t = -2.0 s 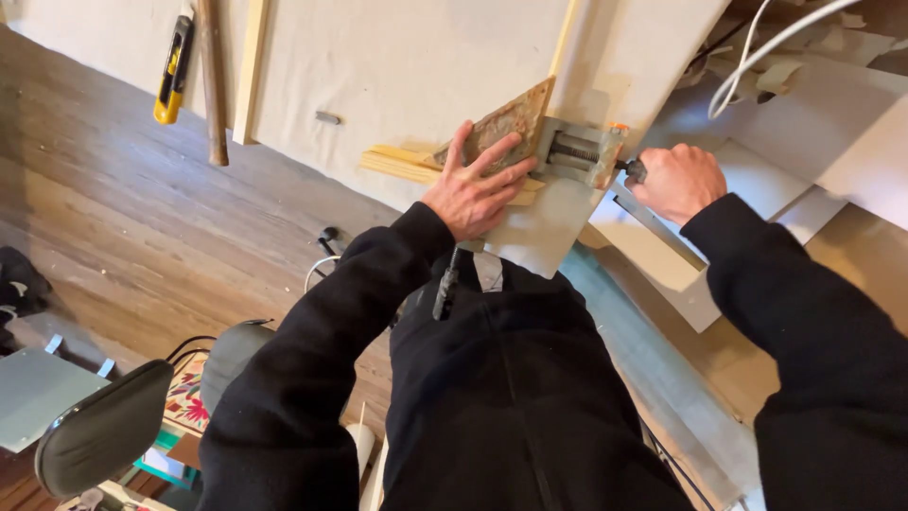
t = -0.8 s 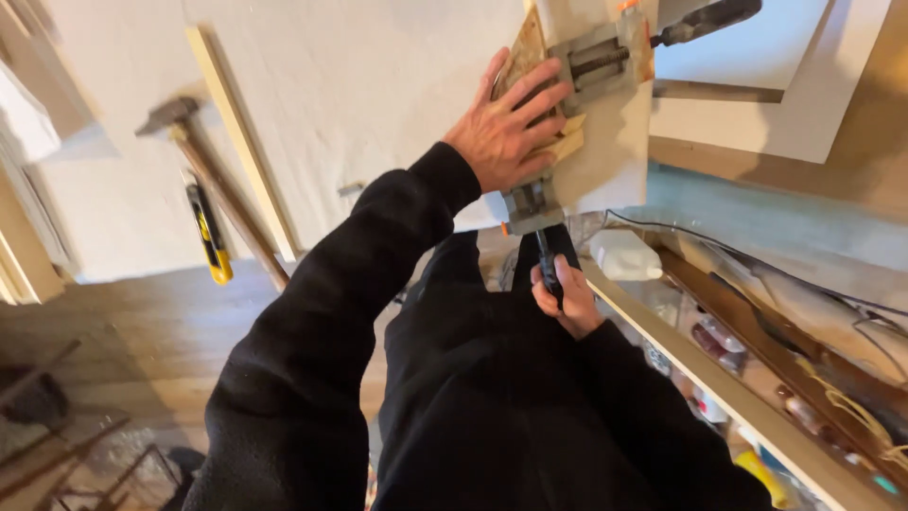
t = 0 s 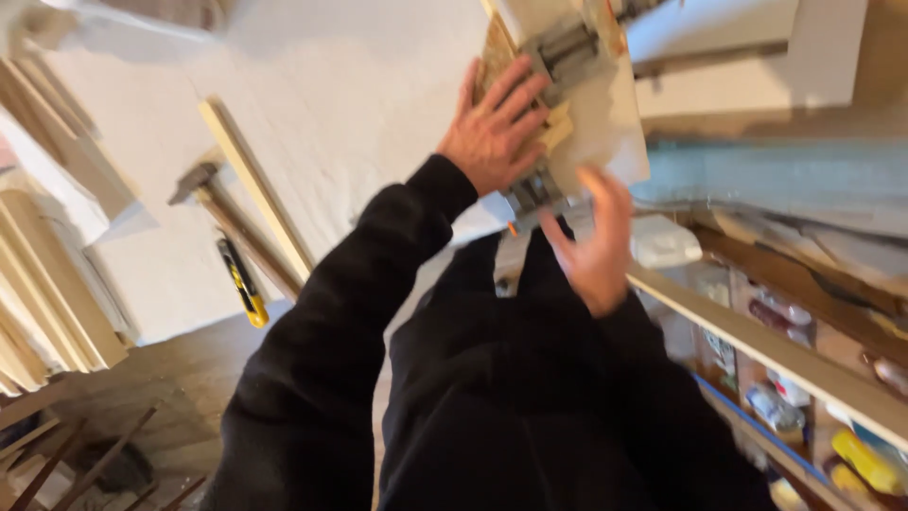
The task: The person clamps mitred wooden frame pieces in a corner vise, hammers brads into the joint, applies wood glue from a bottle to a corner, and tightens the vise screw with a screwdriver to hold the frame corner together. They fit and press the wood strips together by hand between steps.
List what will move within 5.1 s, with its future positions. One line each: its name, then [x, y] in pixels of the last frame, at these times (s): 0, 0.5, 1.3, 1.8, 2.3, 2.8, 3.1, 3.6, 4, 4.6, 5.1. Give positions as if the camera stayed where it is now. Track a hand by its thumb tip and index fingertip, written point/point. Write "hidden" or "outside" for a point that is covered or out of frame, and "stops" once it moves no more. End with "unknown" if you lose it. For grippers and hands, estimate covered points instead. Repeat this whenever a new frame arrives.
short mitred wooden strip: [459, 187] [459, 187] [483, 145] [477, 145] stops
long mitred wooden strip: [492, 11] [492, 11] [492, 11] [492, 11] [492, 11] [492, 11] [480, 19] [482, 19] [484, 19] [485, 21] [479, 27]
left hand: [537, 154]/[538, 112] [481, 143]/[476, 88] [423, 177]/[429, 165] [415, 176]/[426, 157] [413, 180]/[422, 161] [411, 180]/[420, 162] stops
right hand: [543, 221]/[582, 178] [527, 163]/[541, 129] [517, 141]/[514, 118] [512, 139]/[509, 115] [511, 142]/[506, 118] [520, 119]/[530, 104] [507, 100]/[529, 98] [511, 93]/[526, 95] [521, 109]/[530, 101] [528, 90]/[547, 97] [539, 96]/[554, 83]

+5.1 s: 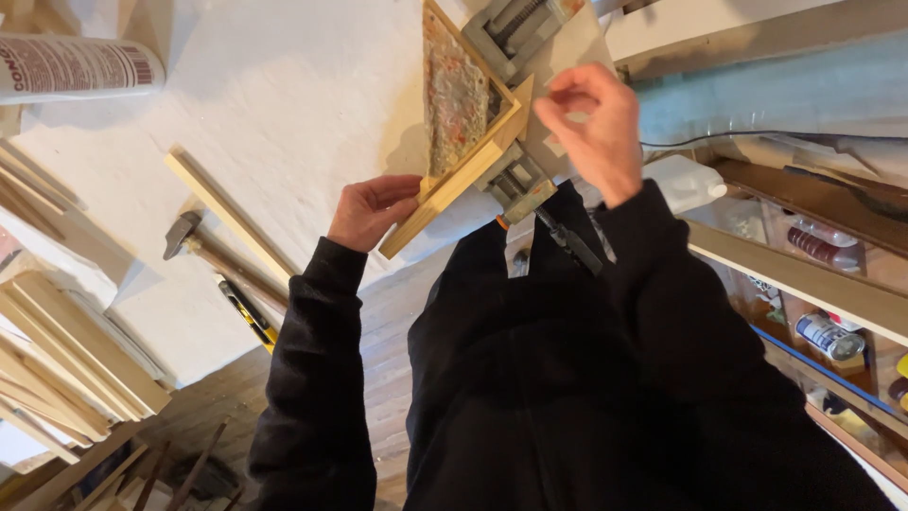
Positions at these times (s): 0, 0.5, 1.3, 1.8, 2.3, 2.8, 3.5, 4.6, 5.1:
black vise screw handle: [576, 247] [576, 247] [602, 249] [572, 242] [572, 242] [572, 242] [572, 242] [583, 252] [574, 253]
long mitred wooden strip: [464, 43] [463, 43] [468, 19] [468, 19] [465, 22] [458, 25] [485, 49] [464, 42] [464, 42]
right hand: [540, 106]/[555, 90] [525, 108]/[542, 93] [587, 258]/[599, 232] [547, 137]/[573, 127] [523, 107]/[542, 110] [522, 105]/[535, 106] [524, 100]/[530, 104] [576, 256]/[583, 235] [583, 239]/[568, 259]

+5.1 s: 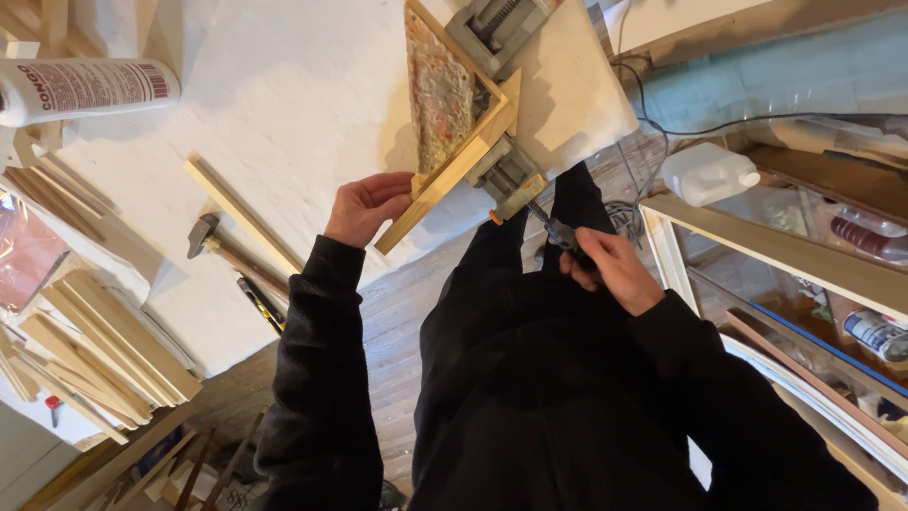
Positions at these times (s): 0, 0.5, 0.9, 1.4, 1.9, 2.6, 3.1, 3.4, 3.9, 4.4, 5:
black vise screw handle: [572, 246] [577, 259] [577, 259] [577, 259] [577, 259] [577, 259] [610, 264] [611, 260] [611, 257] [597, 250] [593, 243]
short mitred wooden strip: [460, 148] [495, 151] stops
long mitred wooden strip: [448, 40] [483, 55] [458, 41] [467, 32] [442, 39] [442, 39] [531, 73] [528, 63] outside stops
left hand: [404, 199]/[410, 177] [425, 180]/[422, 158] [515, 150]/[507, 110] [529, 154]/[517, 115] [539, 164]/[510, 109] [571, 254]/[552, 262] [621, 220]/[621, 214] [620, 219]/[630, 227] [623, 219]/[630, 249] [602, 230]/[599, 233] [597, 231]/[596, 235]
right hand: [582, 232]/[568, 253] [530, 93]/[544, 90] [525, 99]/[536, 96] [529, 108]/[548, 96] [586, 121]/[598, 112] [583, 117]/[580, 110] [556, 113]/[576, 99] [559, 116]/[583, 101] outside outside outside

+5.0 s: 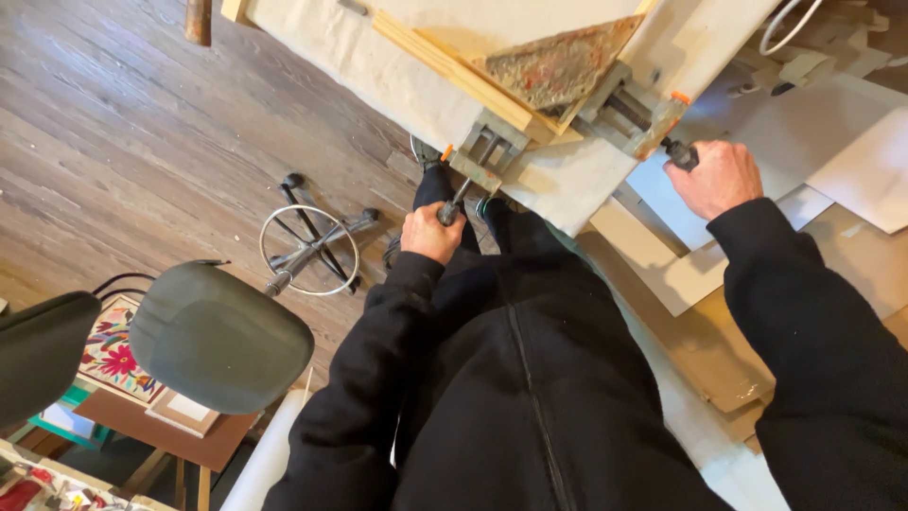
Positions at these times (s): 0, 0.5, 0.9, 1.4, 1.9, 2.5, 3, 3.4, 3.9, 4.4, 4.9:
small grey strip of brads: [353, 6] [353, 6] [353, 6] [322, 73] [290, 122] [294, 136] [303, 63] [307, 21] [331, 28] stops
single small metal brad: hidden hidden hidden hidden hidden hidden [304, 111] [316, 93] [283, 86] [265, 93] [221, 97]
black vise screw handle: [691, 160] [696, 169] [677, 178] stops
black vise screw handle: [445, 216] [453, 202] [417, 224] [417, 224] [417, 224] [417, 224] [417, 224] [417, 224] [417, 224] [417, 224] hidden
left hand: [459, 213]/[452, 214] [464, 203]/[452, 204] [374, 99]/[356, 71] [314, 77]/[314, 60] [277, 127]/[295, 121] [269, 136]/[282, 132] [300, 92]/[314, 83] [301, 35]/[294, 12] [246, 93]/[211, 53] [247, 97]/[211, 68] [207, 85]/[157, 68]
right hand: [668, 165]/[690, 169] [675, 175]/[693, 182] [655, 183]/[688, 165] [339, 137]/[334, 97] [270, 119]/[251, 88] [258, 126]/[242, 100] [305, 122]/[305, 117] [329, 96]/[326, 113] [334, 102]/[328, 123] [297, 110]/[292, 126] [262, 112]/[265, 125]

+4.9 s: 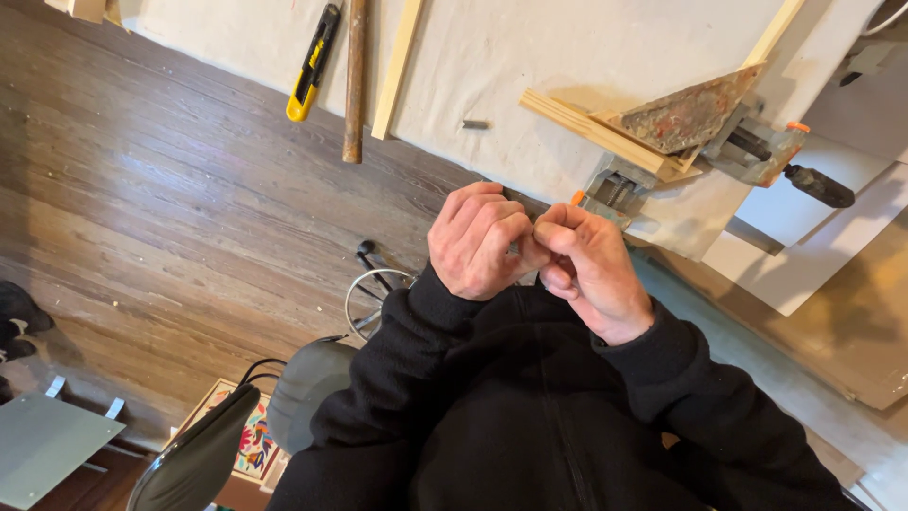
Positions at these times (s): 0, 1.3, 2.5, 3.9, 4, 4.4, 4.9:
wooden-handled hammer: [356, 57] [356, 57] [637, 139] [726, 117] [728, 114] [732, 126] [780, 223]
single small metal brad: [533, 227] hidden hidden [730, 146] [730, 145] hidden hidden
left hand: [536, 223]/[521, 222] [392, 201]/[394, 196] [635, 227]/[637, 217] [712, 164]/[720, 148] stops
right hand: [549, 229]/[549, 239] [509, 276]/[507, 266] [705, 184]/[700, 138] [741, 147]/[770, 137] [739, 147]/[768, 136] [761, 163]/[787, 146] [808, 256]/[834, 214]

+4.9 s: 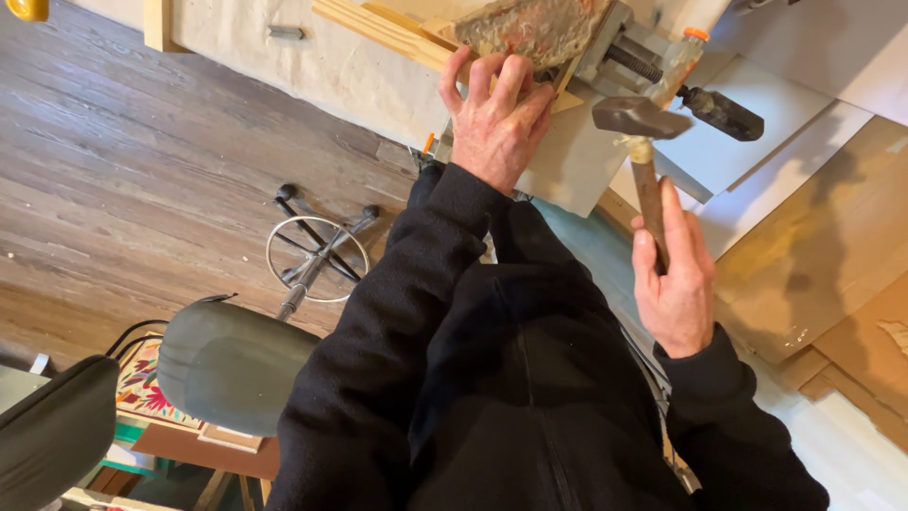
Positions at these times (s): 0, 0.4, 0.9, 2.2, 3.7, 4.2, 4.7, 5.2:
wooden-handled hammer: [647, 185] [602, 170] [611, 169] [605, 188] [658, 181] [497, 151] outside outside
black vise screw handle: [724, 114] [724, 114] [724, 114] [724, 114] [724, 114] [724, 114] [724, 114] [702, 98]
left hand: [546, 104]/[546, 93] [544, 105]/[543, 94] [543, 106]/[544, 94] [538, 119]/[564, 17] [535, 110]/[561, 14] [531, 236]/[519, 183] [255, 42]/[222, 45] [419, 211]/[396, 197]
right hand: [643, 231]/[670, 179] [611, 224]/[621, 170] [611, 222]/[623, 169] [629, 262]/[644, 228] [648, 260]/[662, 227] [542, 259]/[541, 206] [594, 204]/[587, 184] [691, 111]/[719, 100]

